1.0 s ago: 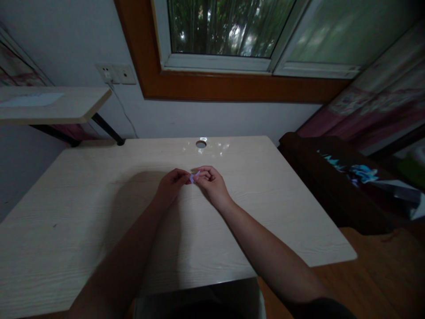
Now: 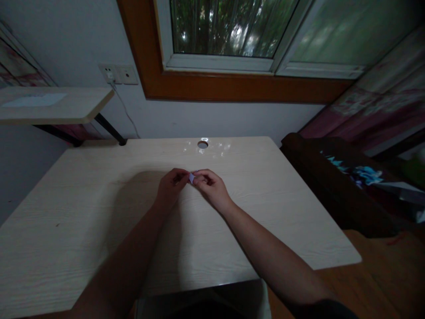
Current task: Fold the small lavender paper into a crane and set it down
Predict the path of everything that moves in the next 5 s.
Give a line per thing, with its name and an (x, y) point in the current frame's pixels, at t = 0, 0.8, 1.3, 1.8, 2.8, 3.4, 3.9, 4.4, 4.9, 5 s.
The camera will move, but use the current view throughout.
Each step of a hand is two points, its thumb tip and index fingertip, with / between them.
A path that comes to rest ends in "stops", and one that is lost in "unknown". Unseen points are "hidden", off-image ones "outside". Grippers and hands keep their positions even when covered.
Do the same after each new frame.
right hand: (195, 181)/(194, 176) (196, 181)/(195, 179) (197, 182)/(197, 178) (197, 181)/(198, 175) (197, 180)/(202, 170) (197, 179)/(206, 171) (200, 179)/(209, 171) (198, 180)/(199, 177) (196, 182)/(195, 179) (197, 182)/(195, 180)

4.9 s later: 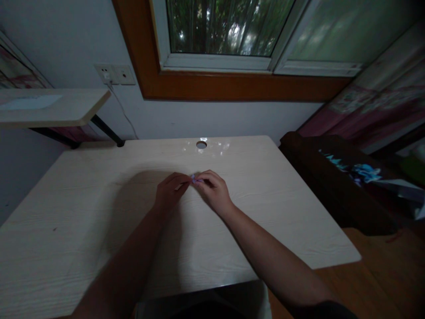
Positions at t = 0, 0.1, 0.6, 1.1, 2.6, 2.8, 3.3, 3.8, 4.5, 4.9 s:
left hand: (189, 182)/(191, 182) (189, 182)/(191, 182) (191, 183)/(191, 182) (191, 182)/(189, 181) (192, 180)/(187, 177) (192, 180)/(185, 174) (191, 180)/(183, 173) (192, 180)/(183, 172) (191, 183)/(180, 176) (191, 183)/(179, 179)
right hand: (195, 183)/(194, 181) (196, 183)/(194, 181) (196, 182)/(195, 181) (195, 180)/(196, 180) (195, 180)/(198, 179) (195, 180)/(201, 177) (194, 181)/(200, 174) (197, 179)/(205, 174) (194, 182)/(198, 173) (194, 181)/(199, 176)

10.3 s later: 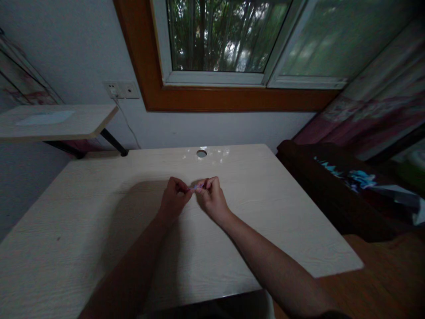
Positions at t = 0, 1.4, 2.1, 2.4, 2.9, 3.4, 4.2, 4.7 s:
left hand: (193, 191)/(183, 187) (189, 187)/(187, 185) (193, 189)/(189, 184) (194, 189)/(192, 184) (193, 190)/(192, 185) (192, 188)/(190, 183) (191, 187)/(186, 178) (193, 189)/(192, 186)
right hand: (199, 187)/(207, 188) (199, 188)/(195, 187) stops

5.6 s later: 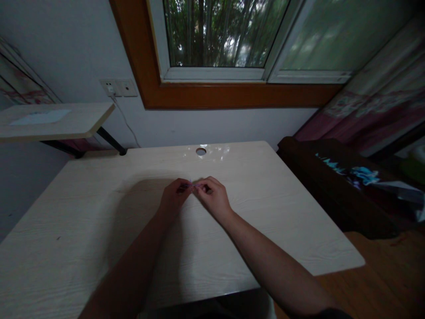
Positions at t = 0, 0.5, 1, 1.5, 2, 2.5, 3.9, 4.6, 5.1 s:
small lavender paper crane: (191, 185) (191, 185) (191, 185) (190, 186) (189, 185) (190, 181) (207, 170) (199, 173) (197, 177)
left hand: (192, 188)/(191, 186) (192, 189)/(192, 186) (191, 190)/(191, 187) (190, 188)/(190, 187) (191, 188)/(190, 186) (191, 188)/(187, 177) (178, 178)/(176, 174) (180, 179)/(180, 179) (181, 179)/(182, 180)
right hand: (197, 188)/(196, 187) (197, 187)/(195, 186) (196, 189)/(192, 187) (197, 189)/(194, 191) (198, 187)/(194, 189) (200, 185)/(196, 185) (215, 177)/(215, 181) (211, 175)/(209, 175) (208, 177)/(206, 178)

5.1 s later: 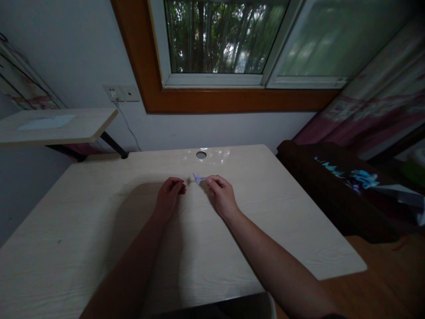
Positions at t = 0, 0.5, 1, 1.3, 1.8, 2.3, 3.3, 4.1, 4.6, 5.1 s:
small lavender paper crane: (198, 180) (196, 181) (197, 180) (197, 179) (195, 181) (190, 186) stops
left hand: (182, 182)/(183, 183) (182, 182)/(182, 183) (182, 183)/(182, 183) (181, 182)/(182, 183) (180, 183)/(180, 178) (192, 191)/(191, 182) (188, 189)/(184, 177) stops

